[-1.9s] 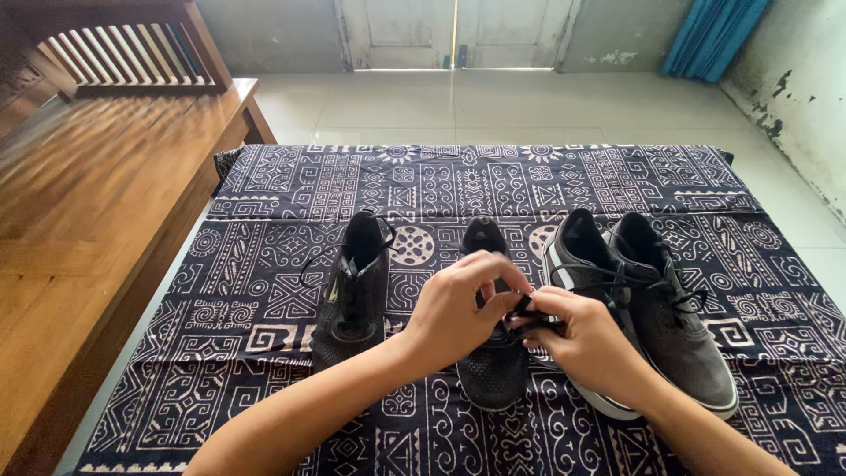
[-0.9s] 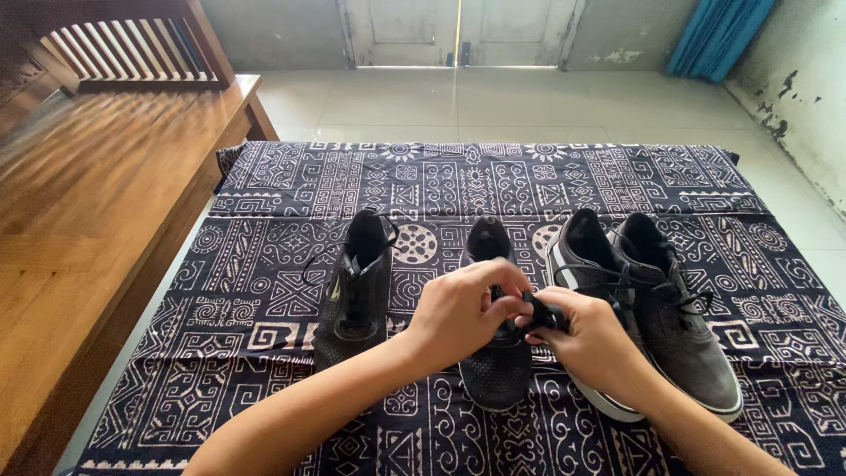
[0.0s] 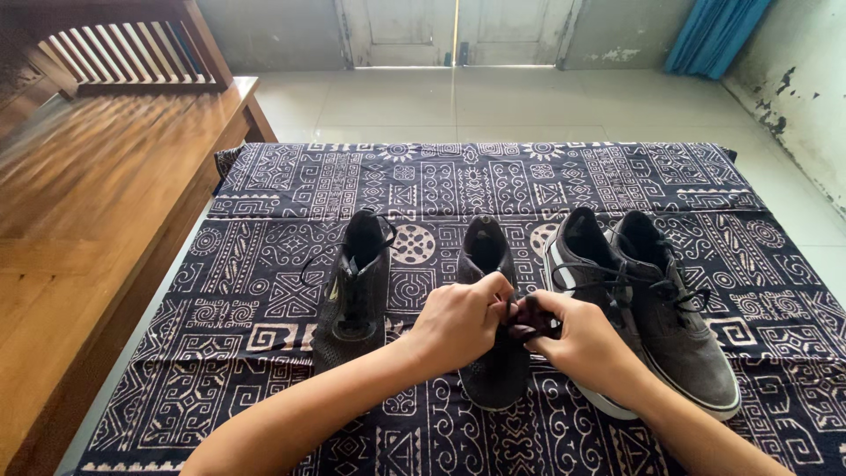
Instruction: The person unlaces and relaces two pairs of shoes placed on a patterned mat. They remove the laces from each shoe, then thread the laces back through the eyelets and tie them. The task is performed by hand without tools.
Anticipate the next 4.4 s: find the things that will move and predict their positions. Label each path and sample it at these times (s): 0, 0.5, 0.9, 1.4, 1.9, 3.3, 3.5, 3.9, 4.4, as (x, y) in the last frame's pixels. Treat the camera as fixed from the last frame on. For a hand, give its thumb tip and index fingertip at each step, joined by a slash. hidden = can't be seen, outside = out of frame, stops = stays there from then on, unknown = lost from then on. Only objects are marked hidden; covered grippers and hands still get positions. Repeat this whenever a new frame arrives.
black mesh sneaker: (492, 315) (493, 313) (492, 314) (490, 317) (494, 318) (536, 289) (560, 243) (414, 239) (358, 316)
black mesh sneaker with pale logo: (353, 301) (353, 301) (353, 301) (353, 301) (355, 308) (424, 322) (444, 321) (473, 315) (466, 317)
black shoelace: (527, 317) (526, 322) (530, 332) (522, 272) (489, 285) (515, 258) (562, 216) (420, 202) (341, 289)
left hand: (501, 307)/(502, 297) (505, 350)/(503, 309) (501, 351)/(503, 312) (482, 320)/(470, 290) (392, 299)/(362, 258) (465, 295)/(443, 276) (482, 297)/(460, 279) (548, 363)/(506, 272) (529, 422)/(523, 340)
right hand: (522, 341)/(516, 317) (536, 336)/(525, 319) (544, 342)/(525, 320) (526, 271)/(515, 245) (470, 278)/(493, 249) (520, 267)/(531, 253) (542, 211)/(552, 192) (399, 197)/(414, 185) (331, 293)/(353, 282)

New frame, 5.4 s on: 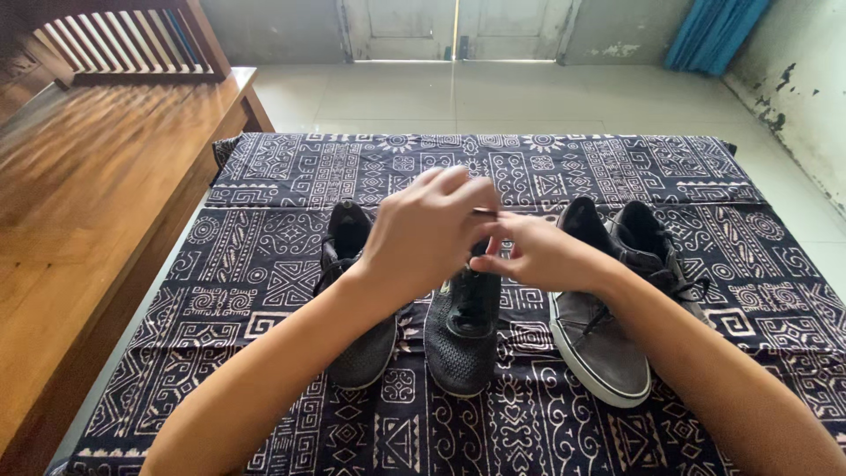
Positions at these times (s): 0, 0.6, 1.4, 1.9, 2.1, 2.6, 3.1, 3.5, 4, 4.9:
black shoelace: (478, 251) (517, 246) (473, 265) (464, 267) (462, 266) (470, 270) (473, 276) stops
left hand: (488, 221)/(487, 200) (457, 276)/(468, 254) (447, 264)/(457, 255) (454, 264)/(458, 253) (454, 263)/(458, 252) (455, 265)/(459, 255) (464, 265)/(461, 252) (473, 281)/(468, 289) (481, 312)/(468, 306) (470, 289)/(468, 300)
right hand: (475, 268)/(468, 242) (591, 192)/(575, 182) (493, 276)/(496, 272) (459, 283)/(478, 275) (463, 281)/(477, 276) (467, 303)/(492, 277) (478, 308)/(485, 298) (480, 321)/(479, 299) (480, 287)/(483, 295) (488, 286)/(483, 290)

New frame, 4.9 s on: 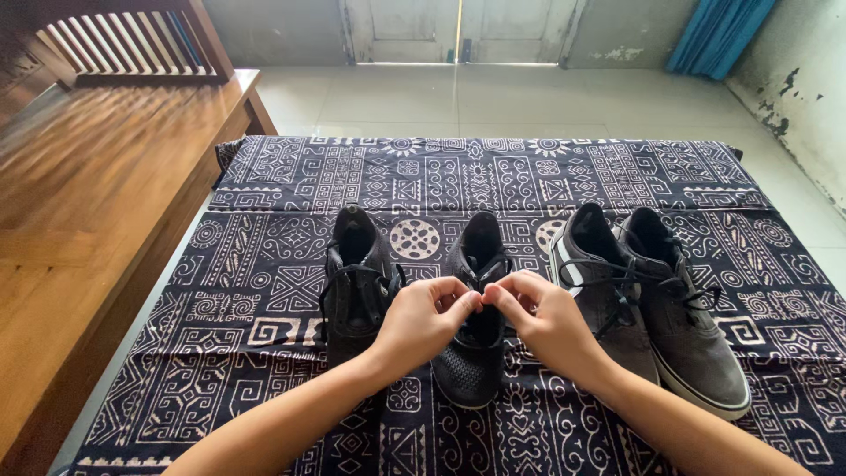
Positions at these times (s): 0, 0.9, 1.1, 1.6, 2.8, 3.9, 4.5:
black shoelace: (481, 288) (481, 294) (481, 296) (483, 301) (489, 319) (476, 283) (466, 269)
left hand: (476, 298)/(473, 309) (475, 291)/(472, 307) (476, 302)/(473, 311) (479, 308)/(473, 314) (479, 335)/(460, 322) (465, 287)/(469, 281) (439, 244)/(467, 266)
right hand: (493, 295)/(488, 299) (489, 327)/(493, 328) (491, 298)/(485, 302) (488, 314)/(489, 316) (494, 319)/(506, 300) (512, 312)/(491, 284) (493, 294)/(488, 280)

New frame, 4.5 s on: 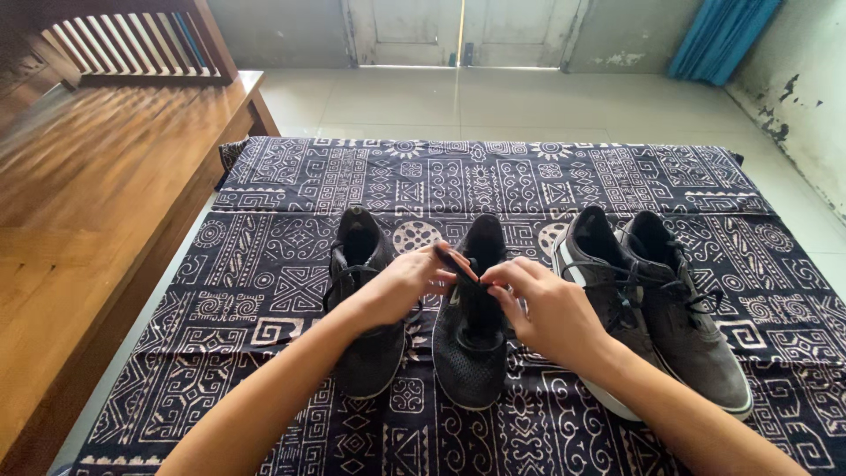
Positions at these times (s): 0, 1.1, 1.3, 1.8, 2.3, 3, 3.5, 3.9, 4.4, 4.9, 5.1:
black shoelace: (467, 270) (485, 291) (485, 291) (482, 283) (484, 294) (484, 303) (485, 298) (486, 307) (490, 312) (491, 315) (490, 322)
left hand: (440, 244)/(467, 267) (490, 309)/(480, 297) (481, 311)/(476, 304) (481, 291)/(481, 297) (483, 295)/(480, 291) (489, 291)/(481, 305) (496, 325)/(488, 323) (486, 299)/(481, 318) (488, 311)/(478, 313) (488, 306)/(483, 308) (490, 302)/(485, 305)
right hand: (494, 295)/(489, 281) (500, 300)/(500, 282) (497, 294)/(498, 295) (494, 296)/(499, 303) (498, 295)/(495, 312) (490, 320)/(495, 326) (497, 287)/(500, 317) (492, 319)/(491, 326) (504, 301)/(502, 325) (497, 314)/(499, 325) (492, 333)/(497, 337)

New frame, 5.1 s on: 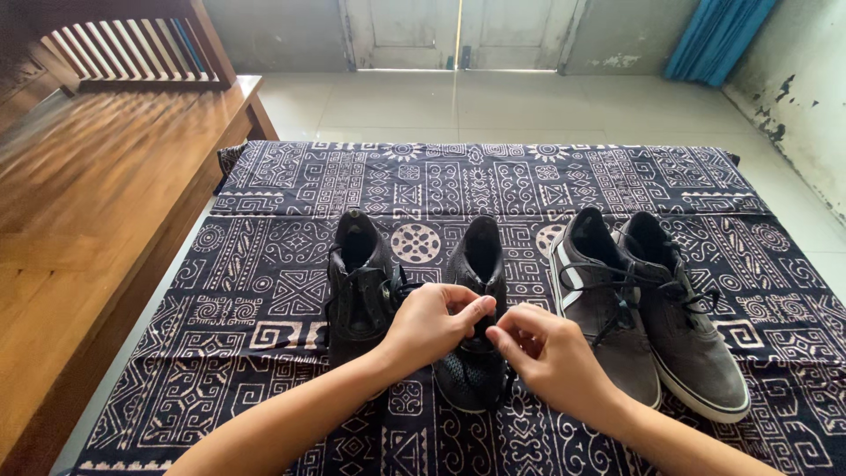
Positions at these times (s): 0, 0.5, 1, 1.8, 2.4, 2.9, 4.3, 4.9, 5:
black shoelace: (490, 324) (496, 331) (492, 318) (515, 326) (471, 302) (432, 288) (475, 292) stops
left hand: (491, 304)/(485, 307) (492, 319)/(484, 321) (489, 323)/(475, 317) (485, 307)/(449, 286) (497, 378)/(510, 352) (383, 209)/(393, 185) (475, 293)/(478, 279) (461, 294)/(463, 277) (459, 293)/(460, 278)
right hand: (492, 335)/(497, 339) (499, 302)/(510, 312) (500, 307)/(504, 309) (533, 282)/(524, 292) (513, 250)/(500, 230) (479, 284)/(484, 285) (548, 268)/(526, 245) (479, 304)/(478, 282) (476, 305)/(476, 285)

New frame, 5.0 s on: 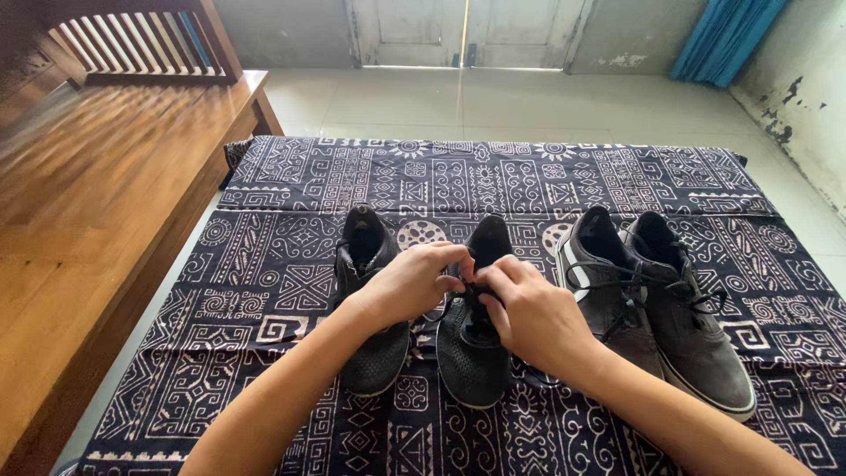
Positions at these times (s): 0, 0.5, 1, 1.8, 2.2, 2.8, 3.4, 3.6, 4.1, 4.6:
black shoelace: (476, 290) (481, 289) (489, 300) (489, 299) (492, 296) (486, 299) (504, 292) (493, 297) (496, 288) (506, 281)
left hand: (463, 289)/(465, 275) (465, 288)/(463, 273) (481, 292)/(482, 282) (482, 297)/(487, 276) (472, 289)/(479, 283) (487, 289)/(495, 252) (477, 283)/(474, 274) (485, 275)/(486, 269) (479, 286)/(490, 266) (485, 284)/(478, 271)
right hand: (480, 302)/(481, 282) (497, 296)/(491, 300) (507, 295)/(496, 299) (498, 289)/(493, 296) (502, 279)/(497, 298) (488, 291)/(484, 301) (505, 270)/(494, 281) (494, 293)/(482, 283) (506, 282)/(491, 280) (507, 281)/(499, 261)

